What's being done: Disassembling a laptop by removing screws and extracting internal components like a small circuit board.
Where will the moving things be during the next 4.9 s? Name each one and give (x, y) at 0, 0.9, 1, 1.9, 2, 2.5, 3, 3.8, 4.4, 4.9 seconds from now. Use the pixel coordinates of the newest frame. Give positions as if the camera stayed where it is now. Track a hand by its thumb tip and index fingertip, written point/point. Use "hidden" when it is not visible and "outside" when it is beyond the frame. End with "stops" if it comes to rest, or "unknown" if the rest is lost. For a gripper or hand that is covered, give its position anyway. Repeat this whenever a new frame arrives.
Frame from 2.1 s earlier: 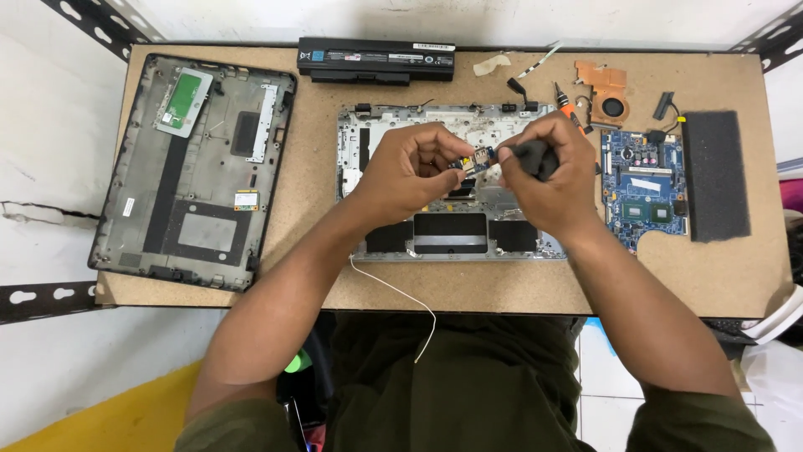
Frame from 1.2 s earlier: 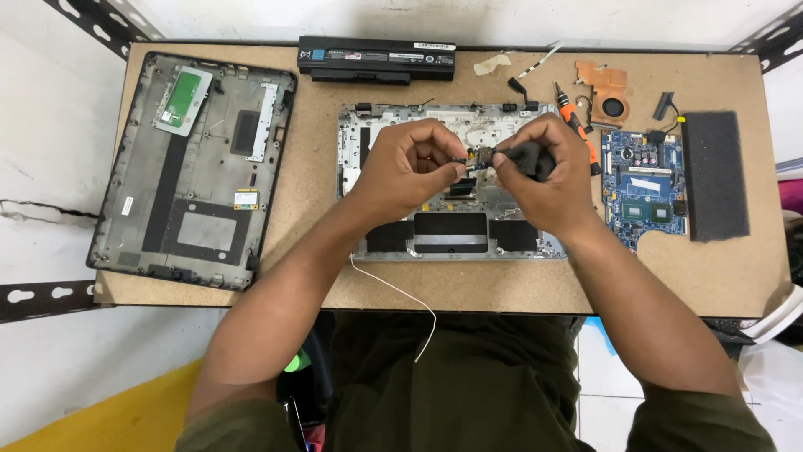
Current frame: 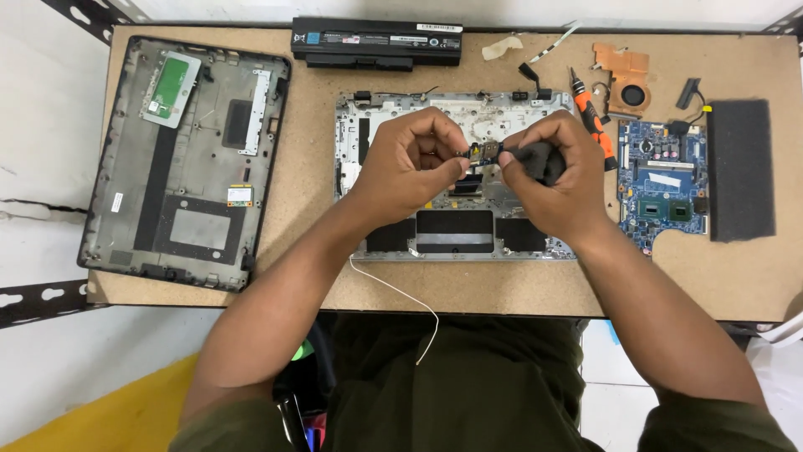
small blue circuit board: (483, 153) (487, 142) (486, 142) (487, 147) (485, 151) (478, 154) (472, 139) (478, 141) stops
crumpled dark gray foam wipe: (538, 161) (543, 156) (547, 156) (546, 156) (542, 157) (535, 159) (570, 140) (544, 150) (548, 149) (556, 146)
left hand: (465, 162)/(466, 151) (461, 153)/(469, 129) (458, 151)/(467, 128) (470, 163)/(471, 137) (475, 164)/(473, 144) (477, 160)/(465, 163) (462, 141)/(451, 158) (469, 142)/(464, 150) (473, 148)/(463, 147) (473, 152)/(467, 149)
right hand: (511, 149)/(529, 149) (514, 148)/(535, 149) (518, 145)/(540, 147) (514, 144)/(539, 145) (508, 147)/(534, 146) (500, 160)/(521, 149) (542, 132)/(559, 129) (516, 140)/(532, 137) (510, 148)/(527, 140) (522, 140)/(538, 136)

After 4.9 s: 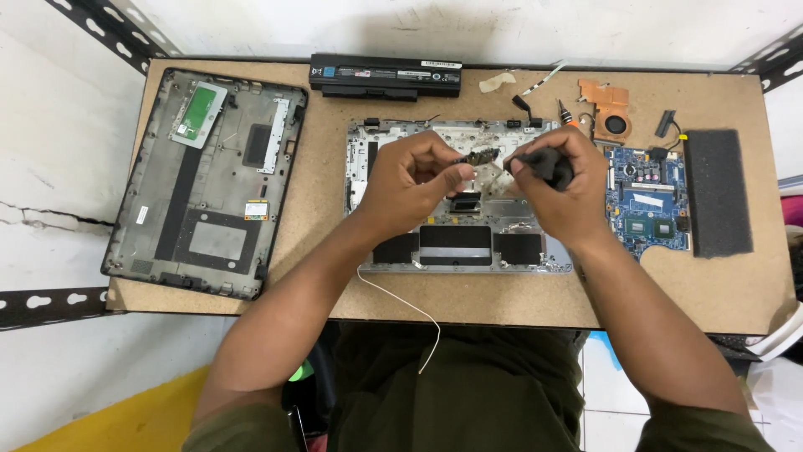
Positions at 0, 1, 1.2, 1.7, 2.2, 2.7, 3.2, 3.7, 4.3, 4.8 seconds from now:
small blue circuit board: (478, 158) (479, 164) (476, 168) (480, 178) (476, 177) (474, 168) (474, 165) (477, 170) (485, 170) (479, 175)
crumpled dark gray foam wipe: (546, 166) (540, 158) (541, 157) (534, 164) (530, 169) (534, 162) (531, 165) (533, 168) (544, 163) (539, 167)
left hand: (472, 170)/(466, 167) (464, 183)/(475, 159) (460, 181)/(475, 159) (465, 187)/(481, 168) (460, 184)/(479, 166) (459, 178)/(475, 157) (458, 174)/(473, 156) (463, 183)/(479, 163) (469, 190)/(482, 154) (484, 197)/(486, 148)
right hand: (515, 161)/(529, 157) (513, 158)/(527, 153) (513, 162)/(530, 149) (505, 168)/(521, 156) (501, 170)/(518, 161) (507, 164)/(518, 156) (504, 169)/(512, 161) (501, 173)/(518, 165) (510, 165)/(529, 160) (506, 172)/(525, 165)

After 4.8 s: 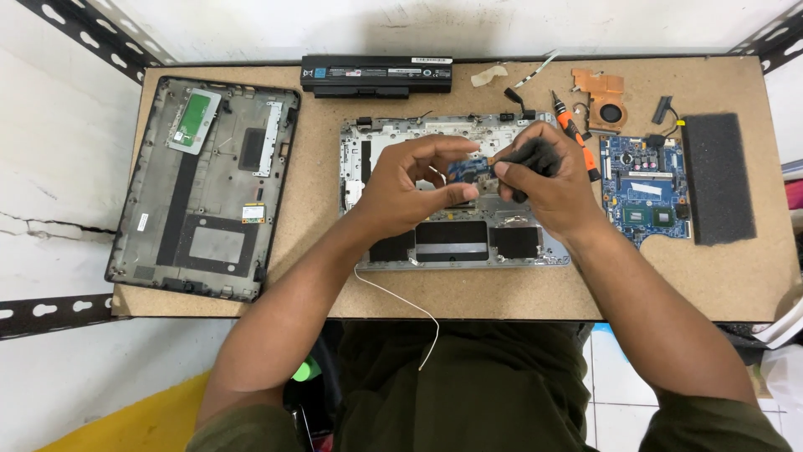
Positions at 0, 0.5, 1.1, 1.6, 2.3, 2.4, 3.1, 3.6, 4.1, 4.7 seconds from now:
left hand: (475, 191)/(475, 142) (474, 183)/(473, 145) (459, 166)/(475, 146) (460, 168)/(480, 165) (457, 167)/(475, 168) (458, 168)/(476, 166) (458, 172)/(474, 170) (460, 174)/(477, 168) (454, 171)/(475, 148) (466, 189)/(480, 165)
right hand: (498, 165)/(517, 158) (492, 169)/(511, 161) (496, 169)/(504, 156) (489, 175)/(494, 147) (495, 161)/(502, 150) (492, 163)/(502, 152) (494, 167)/(505, 162) (493, 168)/(507, 164) (500, 159)/(513, 151) (489, 163)/(502, 153)

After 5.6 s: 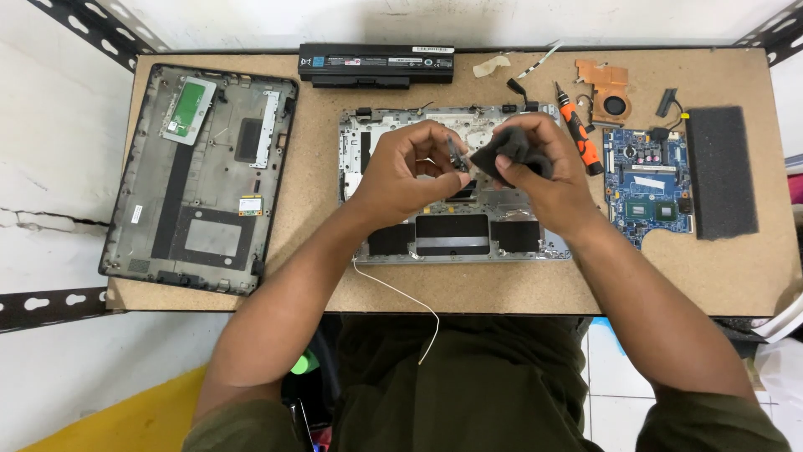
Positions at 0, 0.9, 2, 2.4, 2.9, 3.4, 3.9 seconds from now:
small blue circuit board: (457, 157) (455, 168) (451, 153) (432, 115) (434, 120) (431, 120) (249, 75)
crumpled dark gray foam wipe: (511, 153) (515, 160) (522, 175) (582, 111) (632, 122) (556, 157) (566, 157)
left hand: (464, 178)/(465, 148) (459, 185)/(459, 159) (464, 175)/(455, 151) (446, 134)/(442, 119) (438, 136)/(432, 101) (437, 132)/(431, 101) (265, 92)/(248, 46)
right hand: (497, 162)/(499, 132) (487, 162)/(497, 144) (508, 166)/(492, 155) (578, 124)/(601, 93) (617, 132)/(622, 107) (550, 164)/(548, 145) (553, 156)/(556, 143)

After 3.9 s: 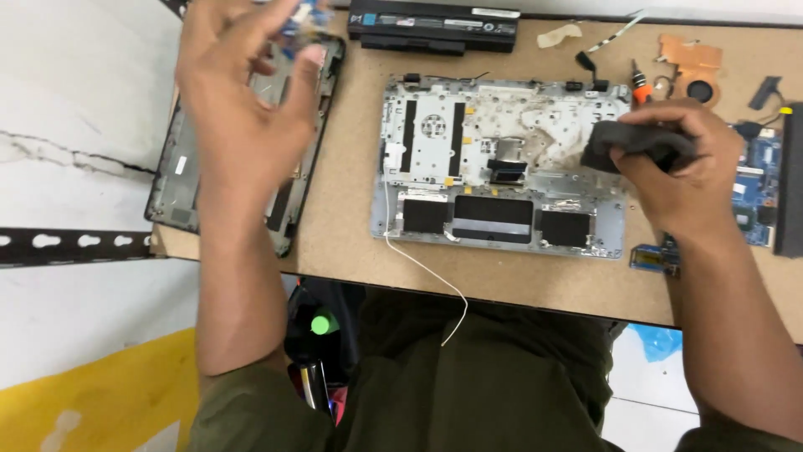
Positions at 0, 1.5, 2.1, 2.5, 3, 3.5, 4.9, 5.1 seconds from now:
small blue circuit board: (301, 25) (258, 124) stops
crumpled dark gray foam wipe: (635, 146) (625, 143) (631, 142) (632, 141) (627, 141) (629, 142) (615, 143) (604, 146)
small Wi-Fi card with white label: (290, 166) (290, 166) (290, 166) (289, 166) (288, 167) (286, 169) (549, 116) (559, 127)
left hand: (315, 45)/outside (266, 132)/(245, 117) (425, 228)/(423, 197) (365, 178)/(366, 169) (290, 172)/(279, 153) (291, 172)/(274, 163) (544, 115)/(547, 101) (554, 127)/(555, 114)
right hand: (619, 143)/(626, 129) (611, 145)/(619, 125) (617, 143)/(625, 122) (618, 142)/(625, 122) (614, 142)/(620, 123) (617, 140)/(622, 121) (605, 147)/(644, 138) (590, 153)/(618, 126)

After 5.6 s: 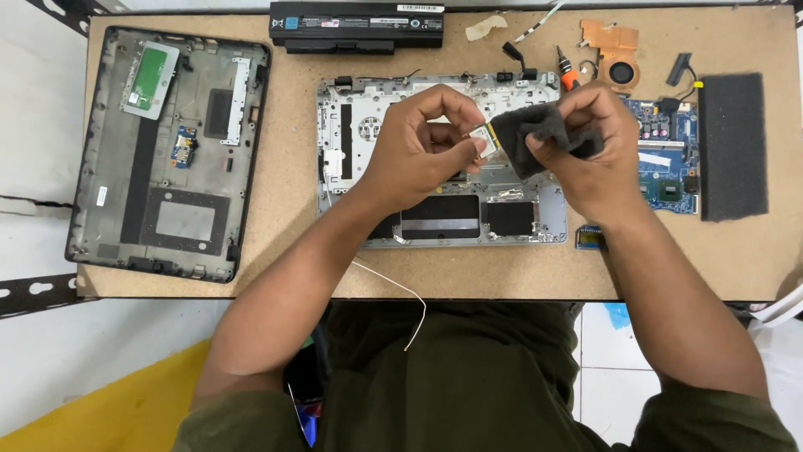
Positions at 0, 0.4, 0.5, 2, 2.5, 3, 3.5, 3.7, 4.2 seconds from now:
small Wi-Fi card with white label: (484, 139) (487, 143) (491, 143) (484, 142) (488, 149) stops
left hand: (486, 142)/(478, 128) (490, 145)/(480, 131) (492, 147)/(480, 132) (486, 142)/(472, 139) (489, 149)/(478, 145) (484, 153)/(482, 137) (493, 157)/(483, 145) (494, 160)/(484, 146) (491, 154)/(481, 134)
right hand: (532, 135)/(560, 122) (526, 139)/(539, 104) (521, 145)/(529, 115) (526, 144)/(543, 126) (531, 145)/(564, 127) (524, 146)/(557, 132) (535, 144)/(571, 127) (518, 155)/(550, 136) (533, 136)/(558, 100)

